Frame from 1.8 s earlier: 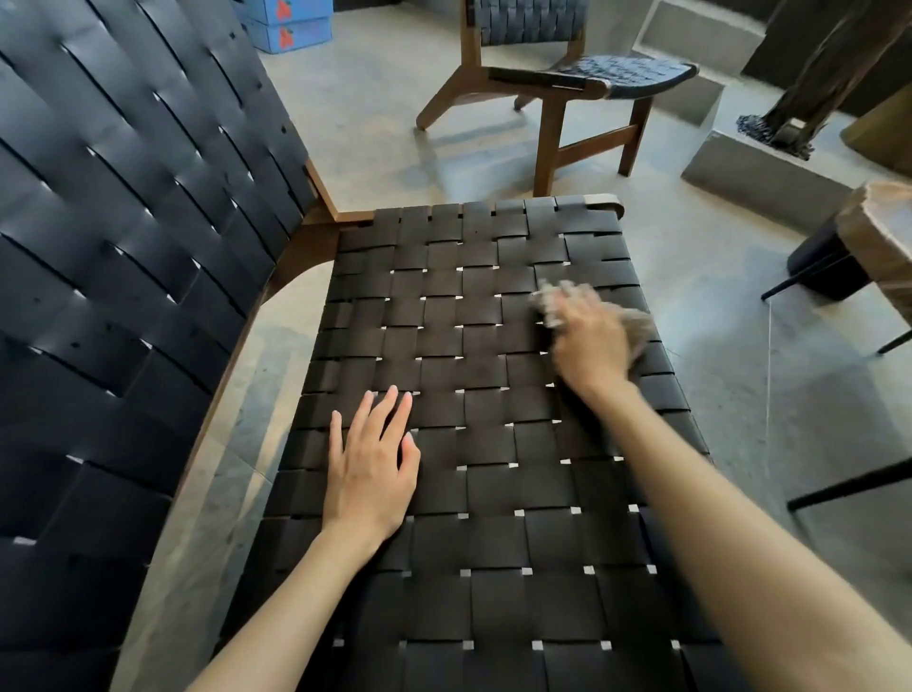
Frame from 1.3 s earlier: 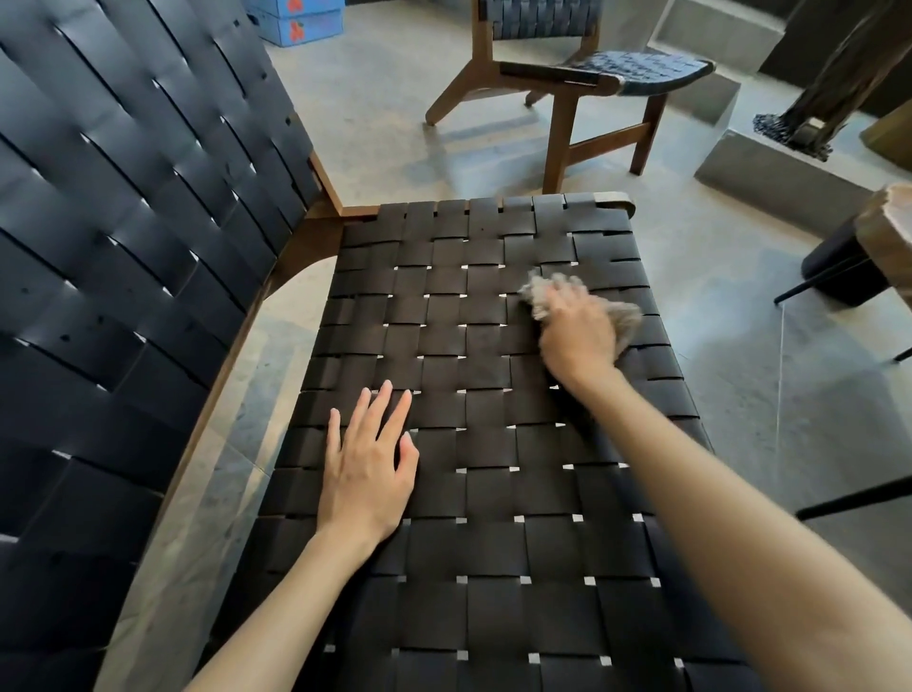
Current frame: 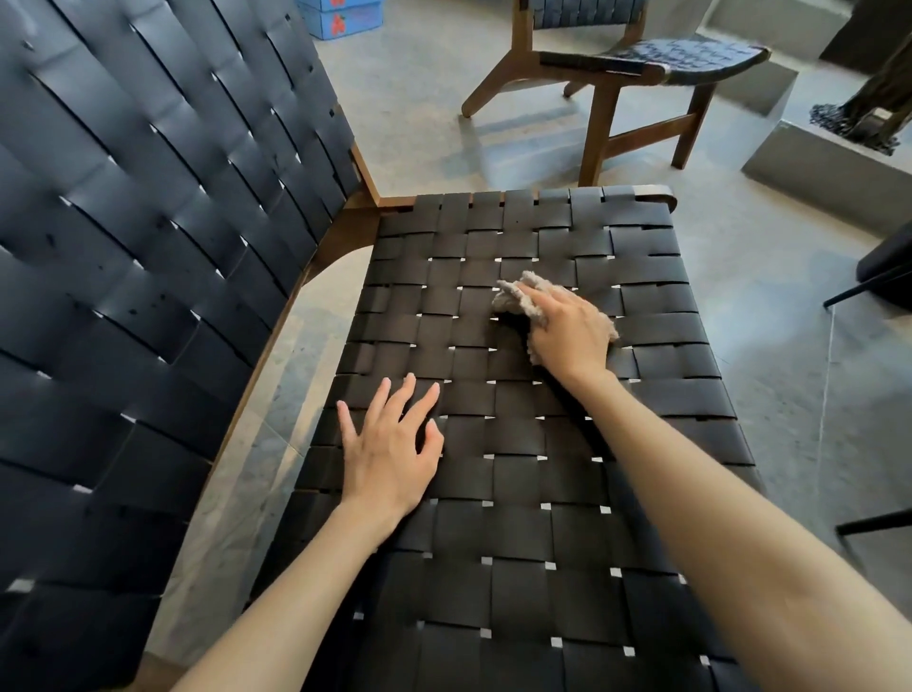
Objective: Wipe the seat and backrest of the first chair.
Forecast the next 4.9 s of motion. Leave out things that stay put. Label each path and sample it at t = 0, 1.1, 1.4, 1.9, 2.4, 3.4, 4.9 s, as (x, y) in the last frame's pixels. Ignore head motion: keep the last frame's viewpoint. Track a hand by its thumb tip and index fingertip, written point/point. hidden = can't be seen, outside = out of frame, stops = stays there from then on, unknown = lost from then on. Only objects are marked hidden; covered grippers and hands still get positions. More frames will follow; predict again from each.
grey cleaning cloth: (542, 307) (398, 414) (394, 379) (378, 413) (315, 491) (332, 502) (594, 280)
left hand: (432, 415)/(434, 378) (322, 419)/(330, 392) (316, 474)/(315, 441) (288, 642)/(293, 594) outside outside (428, 343)/(424, 305)
right hand: (542, 322)/(522, 284) (405, 433)/(371, 418) (393, 397)/(367, 383) (385, 427)/(352, 409) (315, 500)/(291, 483) (332, 511)/(301, 479) (559, 304)/(555, 261)

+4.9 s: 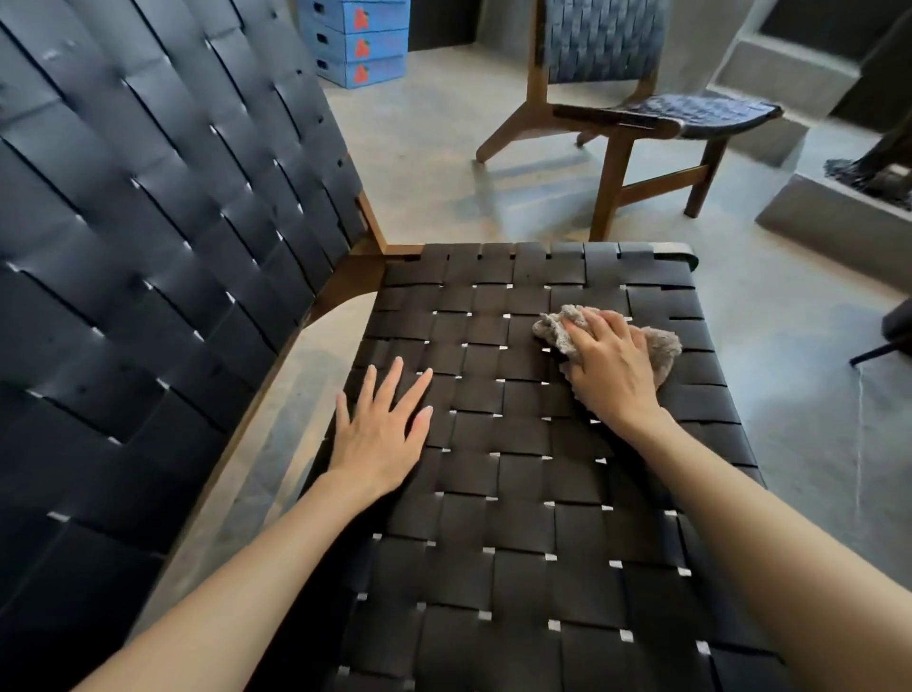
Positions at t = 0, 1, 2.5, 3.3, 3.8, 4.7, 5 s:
grey cleaning cloth: (610, 342) (552, 270) (429, 260) (415, 265) (396, 327) (342, 513) (323, 580)
left hand: (427, 406)/(425, 363) (402, 394)/(407, 358) (395, 394)/(396, 358) (395, 391)/(396, 359) (357, 390)/(352, 369) (291, 594)/(278, 534) outside/(252, 625)
right hand: (571, 365)/(568, 319) (531, 281)/(528, 248) (403, 263)/(391, 235) (395, 275)/(394, 256) (379, 333)/(382, 329) (314, 527)/(311, 500) (287, 597)/(284, 556)

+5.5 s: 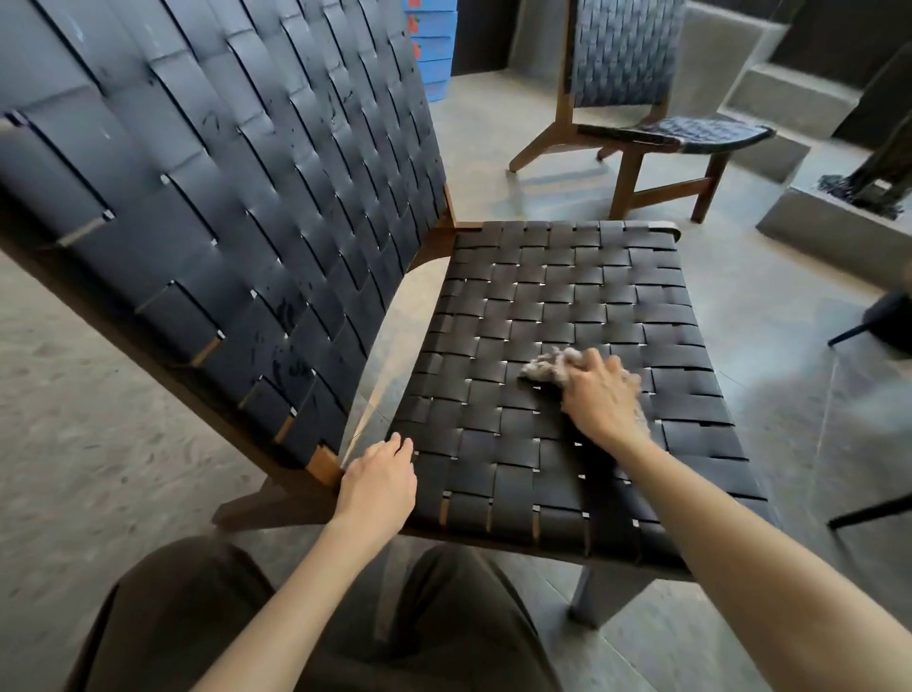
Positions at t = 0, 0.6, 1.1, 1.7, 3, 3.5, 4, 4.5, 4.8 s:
grey cleaning cloth: (573, 375) (468, 358) outside outside outside outside (193, 134) (126, 85) (160, 111)
left hand: (415, 454)/(412, 425) (369, 433)/(385, 392) (61, 235)/outside (60, 221)/outside (44, 216)/outside (47, 213)/outside (46, 214)/outside (48, 212)/outside (46, 212)/outside
right hand: (568, 393)/(565, 370) (460, 326)/(456, 330) outside (54, 1)/outside (74, 22)/outside (53, 12)/outside (216, 145)/(164, 36) (139, 122)/(97, 1) (133, 129)/(136, 68)

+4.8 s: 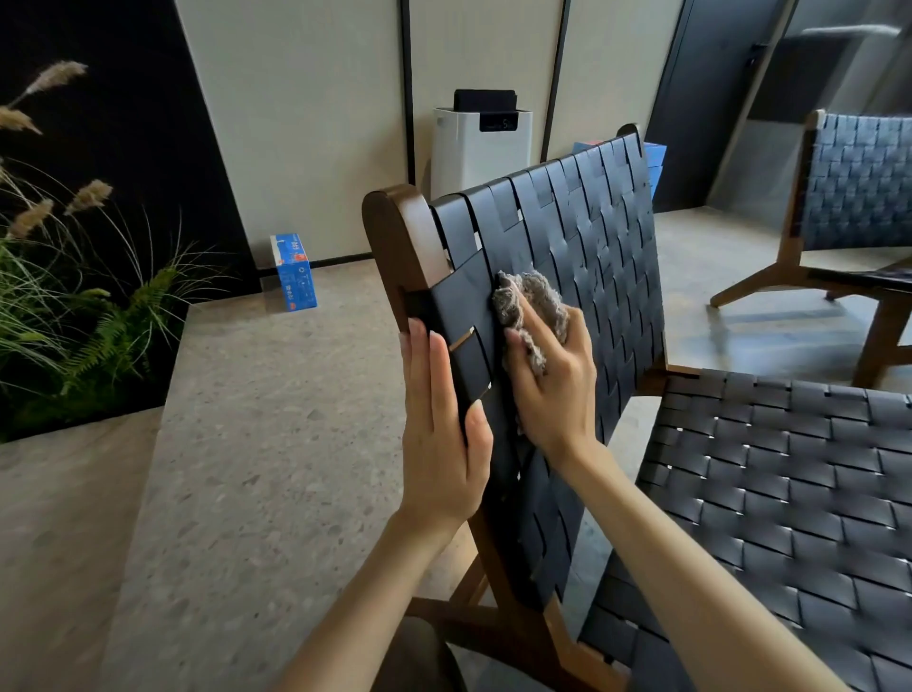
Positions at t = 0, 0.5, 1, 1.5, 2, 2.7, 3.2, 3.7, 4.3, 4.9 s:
grey cleaning cloth: (529, 314) (519, 324) (484, 261) (562, 410) (568, 465) (569, 467) (562, 437) (557, 458) (565, 469) (560, 432)
left hand: (471, 388)/(428, 326) (471, 389)/(429, 327) (471, 394)/(428, 330) (497, 432)/(442, 372) (499, 441)/(445, 388) stops
right hand: (513, 327)/(518, 286) (516, 331)/(503, 312) (477, 257)/(465, 239) (569, 396)/(554, 376) (557, 464)/(555, 446) (560, 464)/(548, 455) (562, 434)/(546, 434) (558, 450)/(545, 437) (566, 457)/(563, 436) (547, 424)/(558, 378)

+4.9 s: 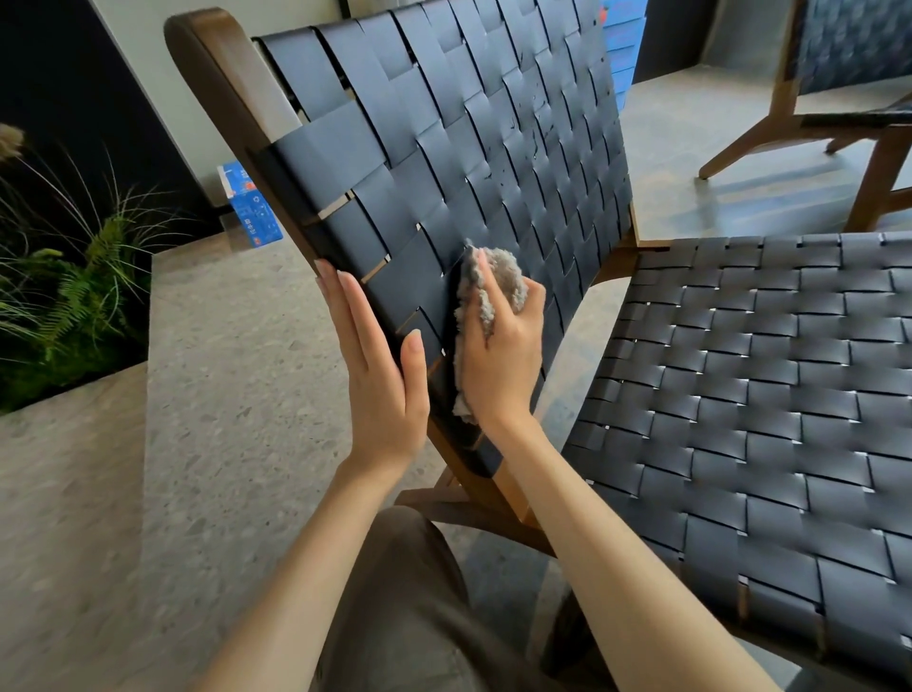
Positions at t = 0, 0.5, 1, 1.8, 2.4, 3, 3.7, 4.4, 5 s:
grey cleaning cloth: (487, 307) (513, 364) (525, 417) (509, 382) (488, 328) (426, 235) (395, 81) (442, 32) (522, 177)
left hand: (405, 323)/(337, 274) (404, 324)/(337, 275) (404, 324)/(339, 276) (403, 323)/(339, 277) (406, 323)/(341, 276) (409, 321)/(342, 275) (382, 245)/(338, 160) (429, 100)/(417, 3) (425, 98)/(407, 20)
right hand: (471, 300)/(482, 251) (518, 341)/(517, 312) (520, 404)/(518, 376) (497, 389)/(496, 358) (483, 345)/(474, 317) (422, 262)/(411, 214) (391, 69)/outside (440, 21)/outside (521, 169)/(522, 135)

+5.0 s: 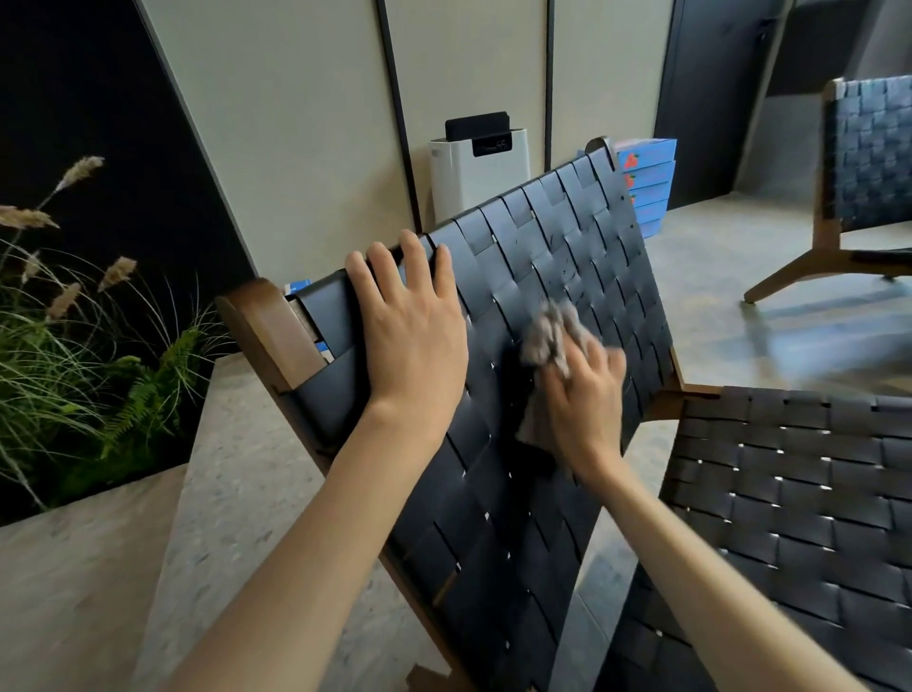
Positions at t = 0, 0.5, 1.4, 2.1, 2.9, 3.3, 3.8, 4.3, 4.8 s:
grey cleaning cloth: (550, 360) (546, 407) (532, 290) (500, 230) (512, 225) (513, 227) (516, 240) (536, 276) (557, 298)
left hand: (453, 303)/(440, 241) (452, 303)/(443, 240) (457, 304)/(443, 234) (457, 299)/(444, 232) (458, 300)/(443, 227) (460, 298)/(446, 229) (458, 300)/(443, 235) (491, 323)/(490, 264) (528, 360)/(507, 300)
right hand: (549, 356)/(550, 318) (541, 408)/(534, 389) (540, 273)/(531, 249) (494, 234)/(495, 196) (519, 234)/(510, 205) (516, 249)/(509, 211) (527, 258)/(509, 218) (544, 290)/(525, 250) (565, 307)/(538, 283)

